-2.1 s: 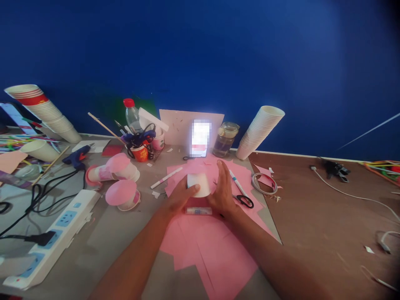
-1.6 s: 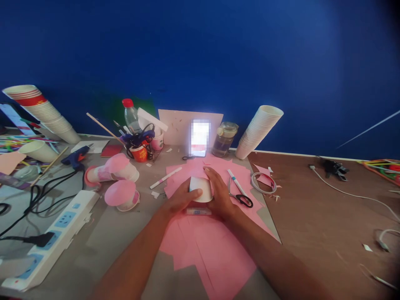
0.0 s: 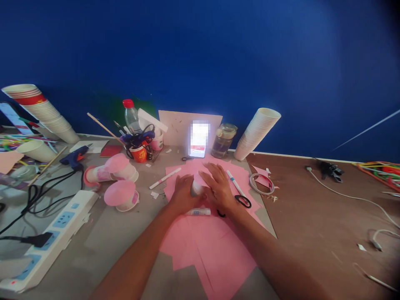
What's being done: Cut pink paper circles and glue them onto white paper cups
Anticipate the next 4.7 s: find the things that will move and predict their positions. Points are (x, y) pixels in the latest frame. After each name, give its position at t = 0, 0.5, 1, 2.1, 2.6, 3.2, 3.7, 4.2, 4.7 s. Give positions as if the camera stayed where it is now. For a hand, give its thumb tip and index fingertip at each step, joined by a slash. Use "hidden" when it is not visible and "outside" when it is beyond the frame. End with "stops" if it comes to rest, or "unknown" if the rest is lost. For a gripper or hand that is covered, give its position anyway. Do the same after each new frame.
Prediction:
white paper cup: (197, 189) (200, 187) (201, 187) (199, 191) (196, 196) (200, 199) stops
pink paper circle: (201, 178) (219, 174) (217, 174) (216, 177) (199, 181) (195, 177) (201, 183) (203, 185) (203, 179)
left hand: (204, 193)/(201, 181) (201, 193)/(197, 171) (207, 200)/(205, 179) (208, 198)/(208, 183) (195, 189)/(202, 185) (193, 180)/(194, 179) (196, 183)/(202, 179) (197, 184)/(203, 180) (193, 180)/(192, 181)
right hand: (205, 184)/(198, 173) (228, 164)/(220, 160) (218, 172)/(217, 157) (225, 173)/(226, 160) (214, 182)/(212, 169) (213, 178)/(207, 168) (214, 178)/(213, 168) (210, 184)/(206, 167) (215, 176)/(212, 162)

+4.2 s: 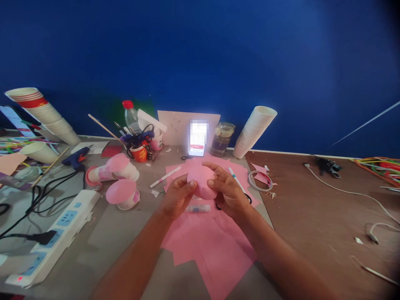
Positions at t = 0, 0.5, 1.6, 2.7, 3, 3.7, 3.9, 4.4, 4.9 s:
white paper cup: (198, 197) (198, 197) (196, 188) (195, 194) (194, 190) (192, 178) (196, 183) (198, 186) (198, 186)
pink paper circle: (202, 182) (201, 176) (205, 174) (196, 183) (194, 177) (191, 165) (196, 168) (202, 171) (202, 172)
left hand: (196, 180)/(201, 177) (192, 177)/(191, 178) (195, 195)/(195, 174) (200, 199)/(201, 187) unknown
right hand: (208, 180)/(205, 164) (213, 172)/(210, 159) (202, 180)/(203, 162) (190, 194)/(192, 170) (208, 173)/(210, 157) (219, 168)/(209, 165) (222, 165)/(206, 163) (223, 165)/(198, 165) (223, 166)/(197, 166)

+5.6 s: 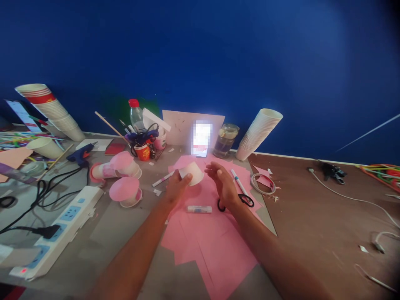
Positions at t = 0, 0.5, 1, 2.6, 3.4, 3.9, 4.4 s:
white paper cup: (193, 174) (198, 173) (203, 171) (199, 174) stops
pink paper circle: (187, 164) (193, 162) (198, 160) hidden (204, 164) (202, 163) (200, 164)
right hand: (219, 170)/(212, 164) (198, 189)/(201, 167) (209, 177)/(204, 174) (206, 179)/(197, 172) (210, 176)/(200, 175) (209, 175)/(203, 174) (210, 172)/(202, 171)

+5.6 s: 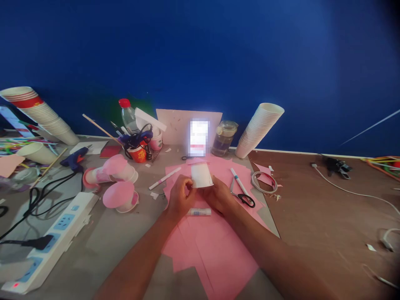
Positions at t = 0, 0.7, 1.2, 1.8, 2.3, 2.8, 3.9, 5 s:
white paper cup: (201, 176) (202, 177) (198, 182) (196, 187) (196, 186) (197, 187) (199, 180) (198, 181)
pink paper circle: (199, 163) (199, 164) (190, 170) (188, 173) (188, 173) (188, 174) (192, 168) (191, 170)
left hand: (193, 185)/(192, 187) (184, 182)/(186, 178) (175, 173)/(178, 162) (184, 175)/(191, 168) (191, 178)/(192, 168) (193, 181)/(192, 169) (191, 179)/(180, 161) (194, 181)/(187, 164)
right hand: (207, 174)/(202, 174) (211, 170)/(203, 172) (205, 175)/(199, 177) (202, 177)/(199, 181) (202, 177)/(198, 181) (201, 178)/(198, 182) (205, 174)/(199, 174) (203, 176)/(196, 175)

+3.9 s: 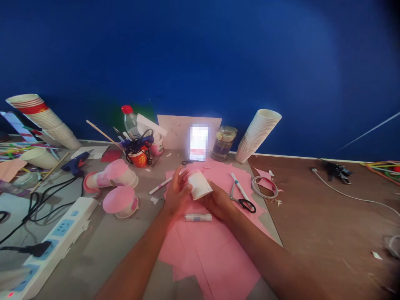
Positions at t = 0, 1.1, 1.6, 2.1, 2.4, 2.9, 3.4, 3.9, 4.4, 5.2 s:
white paper cup: (199, 185) (199, 186) (198, 187) (197, 190) (198, 190) (199, 184) (198, 187) (197, 187) (195, 182) (189, 179)
pink paper circle: (193, 172) (192, 174) (190, 175) (189, 177) (190, 177) (195, 171) (198, 173) (197, 175) (191, 171) (186, 168)
left hand: (191, 183)/(181, 165) (194, 186)/(188, 169) (193, 183)/(190, 171) (191, 182)/(191, 173) (193, 183)/(192, 174) (190, 182)/(181, 166) (194, 184)/(189, 169) (201, 190)/(198, 179) (195, 184)/(195, 179) (182, 174)/(193, 176)
right hand: (206, 179)/(199, 179) (204, 181)/(197, 180) (204, 180)/(196, 180) (202, 183)/(195, 183) (202, 182)/(195, 183) (205, 180)/(197, 178) (206, 183)/(204, 177) (204, 185)/(204, 176) (203, 188)/(202, 178) (199, 192)/(200, 178)

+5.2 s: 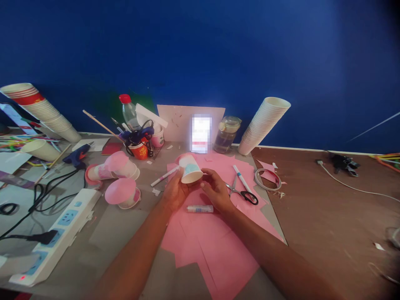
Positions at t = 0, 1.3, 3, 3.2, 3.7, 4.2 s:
white paper cup: (191, 171) (190, 170) (157, 168) (157, 167) (157, 167) (148, 172)
pink paper circle: (187, 160) (183, 158) (154, 158) (154, 157) (155, 157) (144, 163)
left hand: (183, 166)/(194, 168) (188, 171)/(187, 167) (162, 170)/(146, 159) (162, 169)/(143, 158) (178, 173)/(183, 164) (179, 175)/(174, 164)

